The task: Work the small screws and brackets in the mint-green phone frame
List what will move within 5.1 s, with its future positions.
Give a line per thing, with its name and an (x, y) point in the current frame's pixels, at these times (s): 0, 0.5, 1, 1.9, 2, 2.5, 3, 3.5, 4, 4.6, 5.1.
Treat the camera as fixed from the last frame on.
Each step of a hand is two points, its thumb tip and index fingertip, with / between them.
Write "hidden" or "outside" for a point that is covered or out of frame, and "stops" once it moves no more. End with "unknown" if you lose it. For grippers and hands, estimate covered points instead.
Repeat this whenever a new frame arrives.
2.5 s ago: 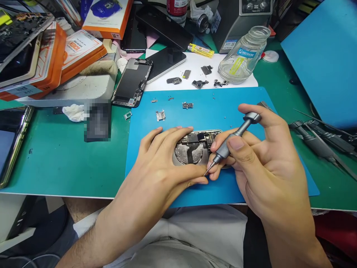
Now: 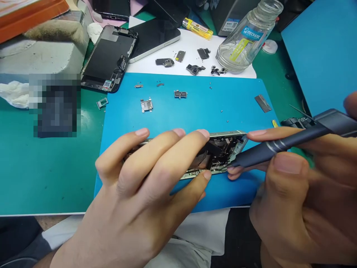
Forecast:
mint-green phone frame: (187, 156) (186, 156) (186, 156) (182, 151) (180, 151) (179, 148) stops
matte gray precision screwdriver: hidden hidden (291, 142) (335, 144) (268, 143) (238, 145) stops
left hand: (192, 183)/(207, 172) (192, 185)/(209, 173) (186, 185)/(206, 177) (200, 180)/(211, 170) (198, 179)/(208, 172) (201, 182)/(207, 173) (202, 180)/(204, 172) (202, 184)/(206, 173) (199, 180)/(204, 172) stops

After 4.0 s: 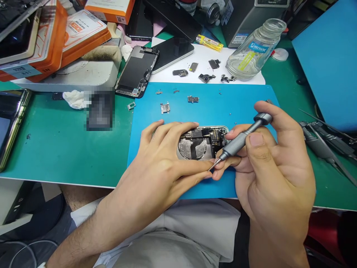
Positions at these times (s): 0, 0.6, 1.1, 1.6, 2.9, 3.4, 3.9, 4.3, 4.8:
mint-green phone frame: (191, 145) (191, 145) (190, 145) (190, 145) (198, 150) stops
matte gray precision screwdriver: (241, 141) (241, 141) (240, 141) (240, 142) hidden hidden (266, 129) (265, 133) (273, 134)
left hand: (209, 170)/(213, 166) (210, 172)/(212, 167) (210, 171)/(214, 166) (209, 172)/(216, 166) (205, 168)/(214, 158) (203, 169)/(213, 162) (199, 170)/(213, 165) (193, 167)/(213, 167) (197, 166)/(218, 171)

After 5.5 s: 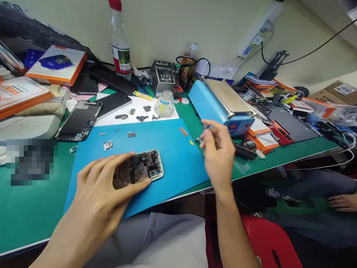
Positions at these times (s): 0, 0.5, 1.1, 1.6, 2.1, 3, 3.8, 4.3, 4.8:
matte gray precision screwdriver: (202, 139) (196, 151) stops
shiny steel precision screwdriver: (211, 143) (214, 143) (220, 132) (177, 135) (149, 156) (149, 156) (148, 157) (153, 145) (156, 146)
left hand: (128, 183)/(151, 180) (133, 181)/(151, 168) (130, 183)/(149, 171) (139, 182)/(149, 171) (140, 180)/(147, 174) (135, 183)/(147, 172) (137, 183)/(148, 170) (134, 183)/(149, 169) (136, 181)/(146, 170)
right hand: (199, 134)/(193, 122) (211, 140)/(209, 137) (213, 132)/(214, 128) (177, 128)/(185, 117) (146, 150)/(158, 133) (150, 150)/(158, 133) (148, 152)/(156, 134) (153, 155)/(155, 129) (153, 157)/(159, 129)

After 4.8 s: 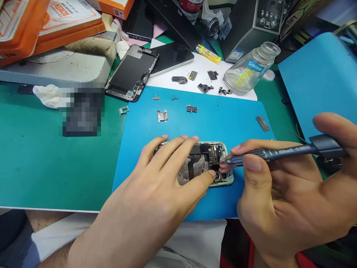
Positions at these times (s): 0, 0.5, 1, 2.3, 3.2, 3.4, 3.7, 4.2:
mint-green phone frame: (192, 164) (191, 164) (191, 164) (191, 168) (202, 169) (202, 169) (202, 169) (195, 167)
shiny steel precision screwdriver: (282, 153) (278, 157) (262, 160) (268, 169) (320, 188) (316, 186) (314, 185) (316, 164)
left hand: (194, 182)/(210, 171) (196, 181)/(209, 172) (206, 185)/(212, 175) (203, 188)/(206, 160) (227, 205)/(258, 197) (227, 203)/(255, 192) (235, 209)/(248, 191) (204, 188)/(217, 175)
right hand: (234, 160)/(323, 121) (241, 163)/(328, 120) (252, 158)/(288, 120) (239, 167)/(300, 135) (319, 184)/outside (317, 182)/outside (314, 178)/outside unknown

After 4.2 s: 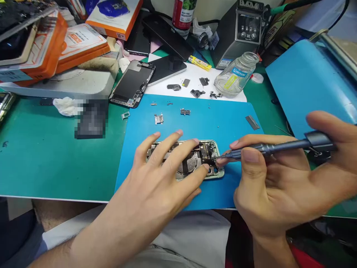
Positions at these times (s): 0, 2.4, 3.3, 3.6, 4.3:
shiny steel precision screwdriver: (273, 149) hidden (241, 145) (227, 151) (228, 152)

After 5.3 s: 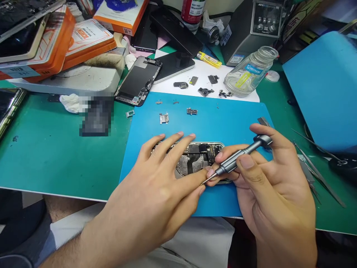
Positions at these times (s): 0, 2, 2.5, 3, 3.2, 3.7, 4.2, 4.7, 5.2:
mint-green phone frame: (188, 162) (190, 162) (190, 163) (190, 163) (191, 163) (187, 169) (179, 172) (182, 173) (183, 173)
shiny steel precision screwdriver: (238, 159) (290, 165) (284, 167) (278, 168) (269, 161) (310, 144) stops
left hand: (197, 182)/(212, 166) (200, 178)/(211, 168) (200, 182)/(211, 169) (201, 183)/(212, 170) (200, 183)/(213, 171) (188, 186)/(200, 162) (188, 185)/(193, 159) (191, 184)/(194, 158) (190, 181)/(192, 158)
right hand: (237, 150)/(249, 126) (254, 162)/(311, 121) unknown

